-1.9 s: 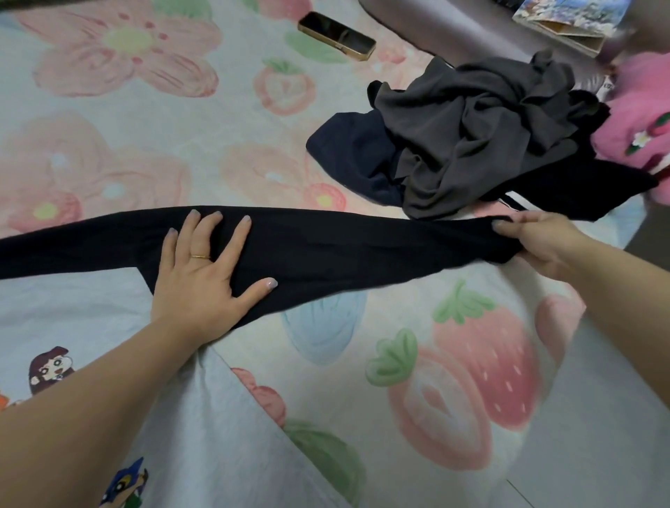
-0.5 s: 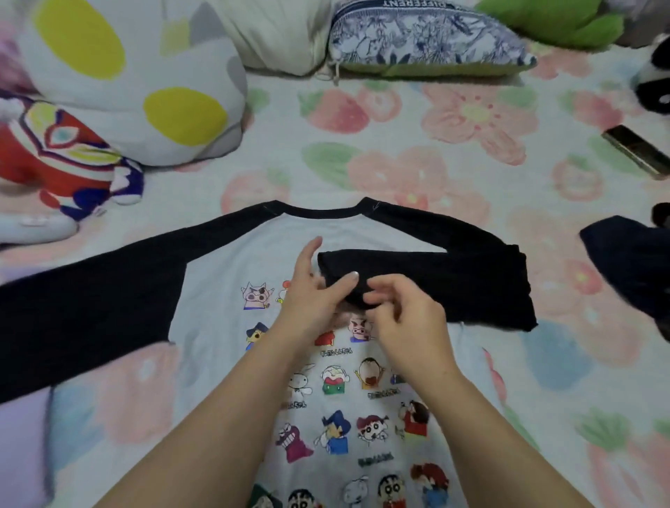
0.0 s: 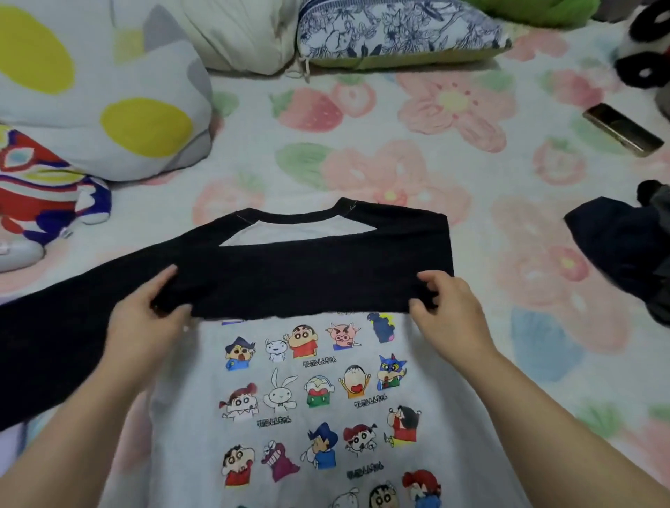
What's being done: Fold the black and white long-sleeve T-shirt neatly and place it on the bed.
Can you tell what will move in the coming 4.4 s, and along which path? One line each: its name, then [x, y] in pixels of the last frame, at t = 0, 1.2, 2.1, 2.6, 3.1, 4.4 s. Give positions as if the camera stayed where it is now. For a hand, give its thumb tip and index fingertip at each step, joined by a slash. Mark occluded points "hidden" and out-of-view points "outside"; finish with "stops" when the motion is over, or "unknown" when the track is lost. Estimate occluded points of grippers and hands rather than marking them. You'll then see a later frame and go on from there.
black and white long-sleeve T-shirt: [319, 351] [313, 358] [277, 350] [197, 366] [75, 404] [309, 369]
left hand: [188, 300]/[174, 260] [245, 284]/[208, 251] [231, 285]/[197, 249] outside outside [159, 341]/[177, 285]
right hand: [413, 297]/[416, 271] [372, 263]/[393, 230] [288, 280]/[316, 241] [28, 379]/[49, 323] outside/[23, 300] [420, 244]/[418, 232]

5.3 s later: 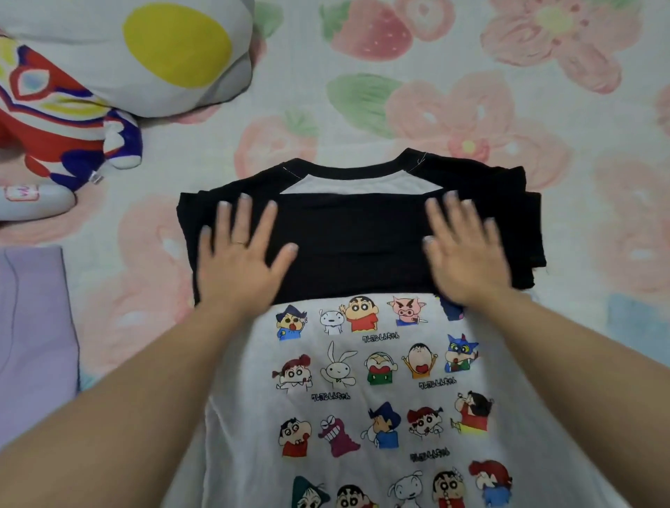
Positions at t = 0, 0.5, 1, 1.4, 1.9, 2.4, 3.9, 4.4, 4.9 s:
black and white long-sleeve T-shirt: [366, 340] [374, 346] [373, 361] [372, 362] [379, 378] [363, 262] [230, 303] [255, 297] [279, 488]
left hand: [290, 245]/[267, 200] [281, 305]/[266, 260] [217, 441]/[178, 394] [316, 457]/[287, 396] outside [166, 163]/[190, 201] [197, 304]/[147, 275] [219, 302]/[161, 287] outside/[180, 464]
right hand: [430, 235]/[436, 196] [510, 290]/[515, 248] [539, 434]/[551, 385] [467, 449]/[487, 389] [598, 497]/[605, 500] [556, 162]/[537, 167] [261, 295]/[275, 244] [303, 286]/[354, 245] [368, 490]/[389, 446]

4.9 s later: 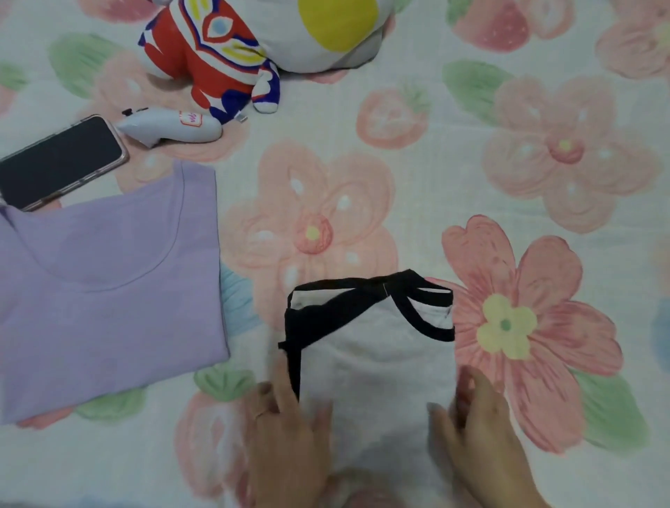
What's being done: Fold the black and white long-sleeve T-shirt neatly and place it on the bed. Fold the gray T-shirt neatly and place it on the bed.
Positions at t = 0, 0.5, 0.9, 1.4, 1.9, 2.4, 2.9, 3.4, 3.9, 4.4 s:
black and white long-sleeve T-shirt: [375, 377] [379, 400] [304, 402] outside hidden hidden hidden hidden hidden hidden
left hand: [330, 391]/[298, 347] [320, 311]/[265, 276] [305, 337]/[281, 323] [64, 290]/outside [219, 335]/[208, 304] [580, 340]/[573, 317] outside outside outside unknown
right hand: [433, 399]/[450, 375] [418, 359]/[452, 321] [385, 366]/[391, 334] [131, 276]/[169, 223] [329, 310]/[348, 277] outside outside outside outside unknown

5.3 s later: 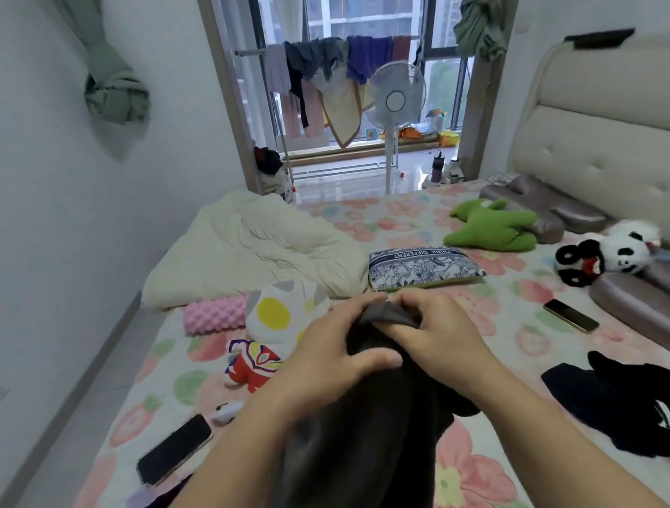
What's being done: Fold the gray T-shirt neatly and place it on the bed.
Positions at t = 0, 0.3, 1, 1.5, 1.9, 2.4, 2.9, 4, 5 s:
gray T-shirt: [372, 419] [413, 380] [423, 372] [412, 379] [421, 361] [383, 333] [412, 347] [470, 361] [437, 363]
left hand: [403, 362]/[397, 307] [337, 250]/[331, 280] [399, 270]/[414, 270] [415, 303]/[389, 214] [338, 256]/[325, 259] [319, 263]/[294, 264] [337, 256]/[319, 248] [420, 275]/[413, 278] [325, 307]/[324, 321]
right hand: [369, 320]/[382, 330] [436, 348]/[436, 351] [411, 290]/[414, 258] [398, 292]/[395, 291] [449, 332]/[457, 336] [504, 257]/[496, 261] [495, 261]/[487, 261] [420, 216]/[434, 241] [542, 280]/[538, 290]

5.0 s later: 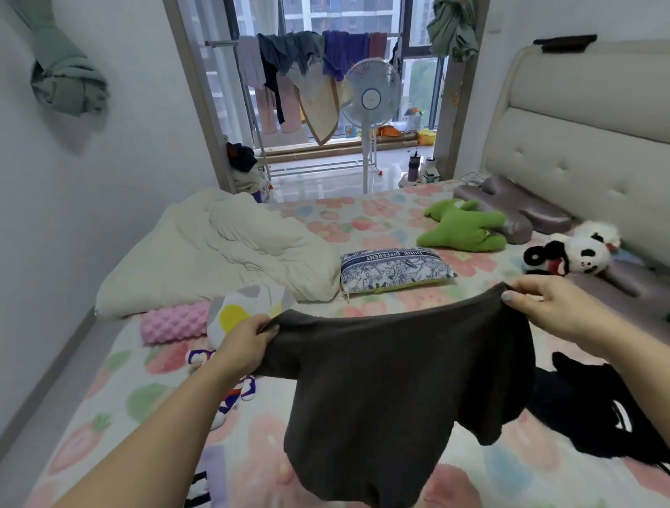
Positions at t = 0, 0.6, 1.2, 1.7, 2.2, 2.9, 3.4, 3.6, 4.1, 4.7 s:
gray T-shirt: [387, 388] [398, 272] [371, 467] [367, 472] [371, 494] [378, 490] [376, 502] outside outside outside
left hand: [275, 324]/[273, 339] [249, 176]/[259, 188] outside outside outside [309, 388]/[302, 390] [328, 452]/[331, 454] outside outside [294, 474]/[294, 486]
right hand: [498, 294]/[494, 305] [499, 198]/[487, 196] outside outside outside [432, 400]/[440, 393] [452, 427]/[444, 425] [477, 452]/[465, 449] [366, 494]/[361, 460] outside/[341, 492]

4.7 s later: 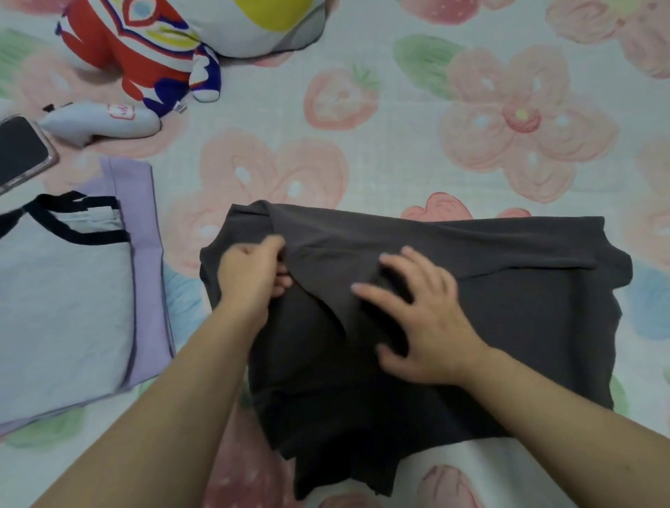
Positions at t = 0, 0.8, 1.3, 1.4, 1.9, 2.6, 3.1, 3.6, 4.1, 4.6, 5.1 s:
gray T-shirt: [408, 325] [405, 322] [409, 324] [401, 328] [410, 318] [424, 324] [422, 286] [404, 287] [402, 284] [397, 285] [348, 261]
left hand: [280, 235]/[279, 252] [376, 319]/[340, 273] [343, 306]/[328, 282] [390, 300]/[384, 263] [418, 291]/[416, 240] [332, 420]/[317, 372] [338, 312]/[326, 279] [292, 265]/[275, 276] [404, 316]/[405, 270] [414, 311]/[382, 263] [237, 255]/[282, 254]
right hand: [379, 345]/[360, 279] [400, 300]/[405, 311] [440, 289]/[441, 277] [405, 286]/[403, 255] [483, 256]/[483, 220] [587, 399]/[595, 395] [579, 316]/[609, 290] [579, 324]/[600, 349] [461, 307]/[469, 263] [543, 305]/[565, 302] [275, 330]/[294, 243]

